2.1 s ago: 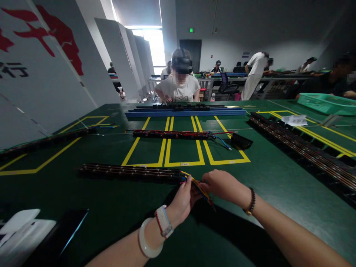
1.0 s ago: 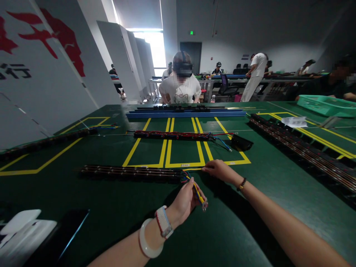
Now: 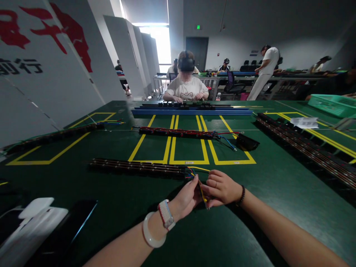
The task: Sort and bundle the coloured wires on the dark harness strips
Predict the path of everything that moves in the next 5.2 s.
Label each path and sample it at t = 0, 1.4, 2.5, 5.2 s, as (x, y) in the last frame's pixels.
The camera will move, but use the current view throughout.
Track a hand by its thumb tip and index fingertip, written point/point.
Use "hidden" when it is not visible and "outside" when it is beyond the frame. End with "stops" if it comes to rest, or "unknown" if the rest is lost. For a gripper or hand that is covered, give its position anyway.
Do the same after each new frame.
left hand: (199, 176)/(201, 182) (199, 184)/(203, 181) (202, 182)/(198, 194) (203, 188)/(196, 200)
right hand: (207, 209)/(201, 190) (161, 167)/(161, 168) (199, 170)/(200, 172) unknown

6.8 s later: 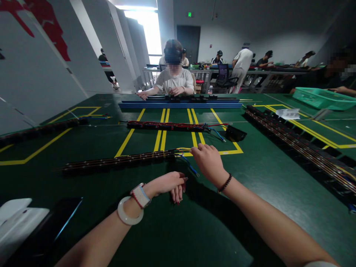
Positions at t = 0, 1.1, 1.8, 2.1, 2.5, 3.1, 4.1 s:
left hand: (189, 180)/(186, 189) (186, 171)/(189, 178) (190, 170)/(196, 172) (187, 169)/(193, 170) (184, 166)/(191, 169) (183, 166)/(191, 170) (187, 171)/(191, 176)
right hand: (194, 154)/(194, 154) (189, 177)/(185, 158) (186, 171)/(185, 174) (187, 170)/(187, 174) (185, 172)/(185, 171) (182, 174)/(181, 175) (194, 169)/(195, 170)

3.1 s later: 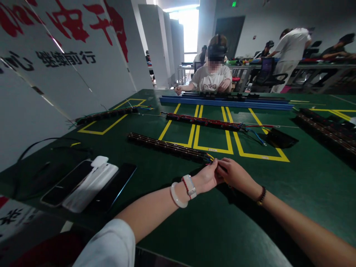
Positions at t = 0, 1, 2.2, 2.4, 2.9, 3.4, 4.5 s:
dark harness strip with yellow, green and blue wires: (172, 148) (174, 150) (176, 147) (176, 147) (176, 146) (176, 145) (180, 141)
left hand: (217, 159)/(225, 164) (221, 165)/(226, 169) (220, 160)/(226, 169) (221, 161)/(226, 169) (221, 160)/(226, 168) (223, 159)/(225, 168) (228, 162)/(228, 171)
right hand: (216, 166)/(214, 167) (228, 164)/(228, 166) (231, 154)/(233, 155) (231, 154)/(233, 155) (232, 157)/(233, 156) (228, 195)/(221, 179) (214, 142)/(213, 144)

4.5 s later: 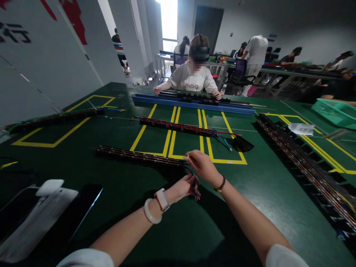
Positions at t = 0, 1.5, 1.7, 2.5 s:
left hand: (198, 175)/(198, 182) (195, 179)/(189, 183) (193, 178)/(189, 178) (106, 212)/(101, 199)
right hand: (185, 159)/(184, 160) (208, 165)/(207, 164) stops

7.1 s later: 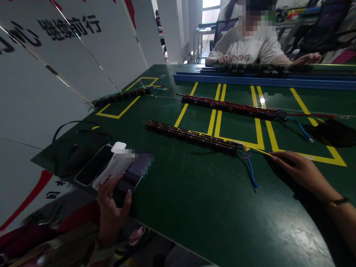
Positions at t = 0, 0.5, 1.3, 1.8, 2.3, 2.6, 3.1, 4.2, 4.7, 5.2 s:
left hand: (130, 190)/(123, 177) (133, 180)/(128, 165) (133, 180)/(131, 166) (129, 188)/(128, 176) (130, 189)/(132, 176) (131, 186)/(129, 176) (131, 186)/(126, 174) (241, 145)/(251, 161) (257, 149)/(259, 150) (261, 151)/(270, 153)

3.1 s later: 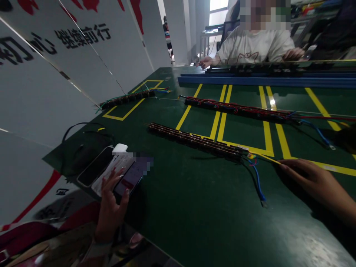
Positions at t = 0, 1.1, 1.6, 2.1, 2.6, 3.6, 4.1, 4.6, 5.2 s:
left hand: (128, 190)/(123, 177) (246, 151)/(258, 169) (265, 156)/(267, 157) (270, 159)/(280, 161) (272, 163)/(278, 169) (267, 160)/(274, 172) (269, 160)/(283, 181) (270, 161)/(283, 176) (267, 169)/(278, 177)
right hand: (282, 169)/(278, 165) (286, 170)/(274, 167) (286, 170)/(271, 167) (274, 181)/(263, 178) (270, 172)/(257, 169) (278, 183)/(281, 190) (283, 160)/(287, 164) (276, 187)/(275, 192) (294, 165)/(298, 172)

